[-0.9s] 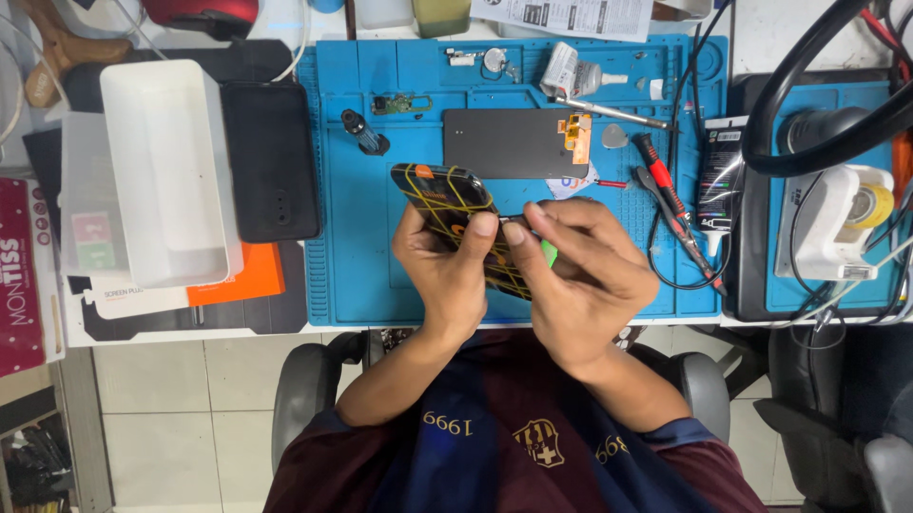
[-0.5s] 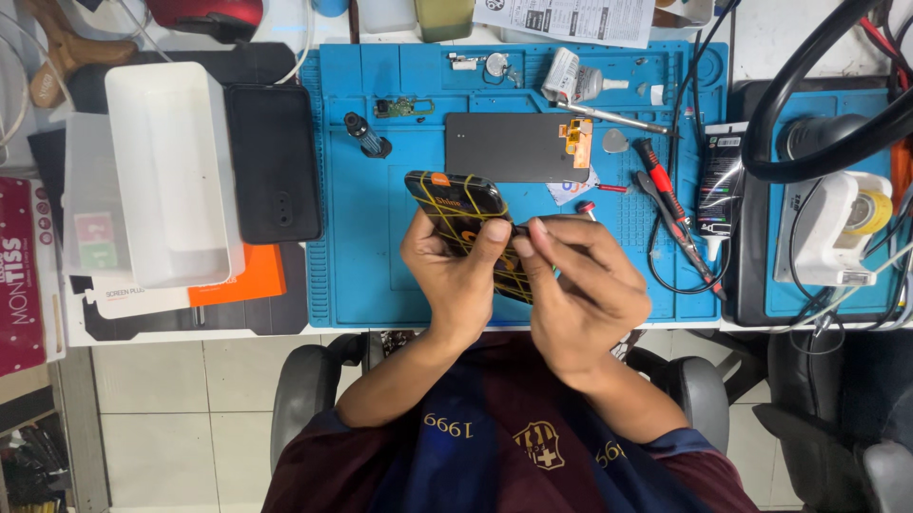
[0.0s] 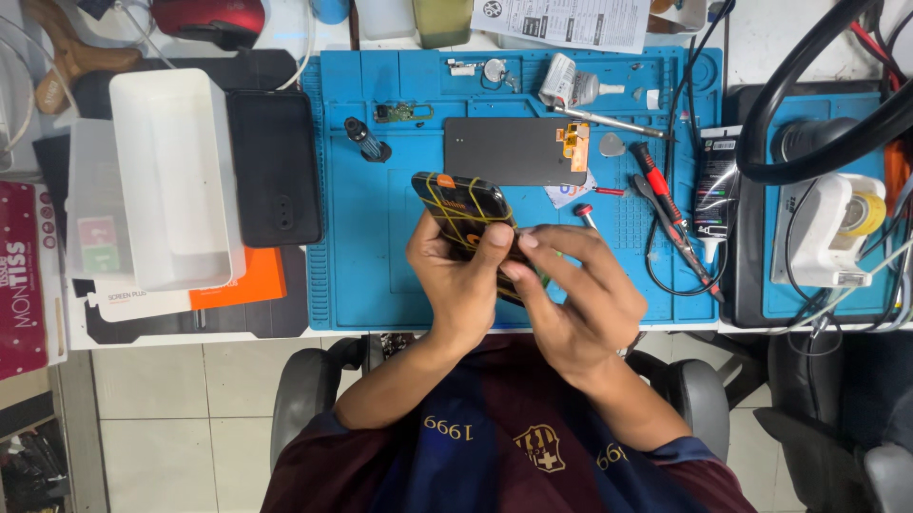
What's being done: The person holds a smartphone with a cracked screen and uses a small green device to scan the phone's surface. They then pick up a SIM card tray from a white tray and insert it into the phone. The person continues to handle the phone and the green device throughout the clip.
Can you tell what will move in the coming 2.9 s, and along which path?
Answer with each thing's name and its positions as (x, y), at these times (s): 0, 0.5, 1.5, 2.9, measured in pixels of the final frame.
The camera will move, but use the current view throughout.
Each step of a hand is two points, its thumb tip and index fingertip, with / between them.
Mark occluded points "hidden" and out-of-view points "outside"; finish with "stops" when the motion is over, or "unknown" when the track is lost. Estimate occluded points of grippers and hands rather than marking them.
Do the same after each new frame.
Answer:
smartphone with yellow grid pattern: (471, 228) (435, 226) (516, 229) (521, 241)
small green and black device: (541, 259) (541, 259) (590, 203) (590, 194)
left hand: (505, 223)/(488, 210) (408, 203)/(435, 192) (481, 224)/(527, 198) (500, 241)/(545, 215)
right hand: (501, 257)/(529, 233) (521, 288)/(557, 190) (560, 263)/(608, 149) (555, 232)/(608, 129)

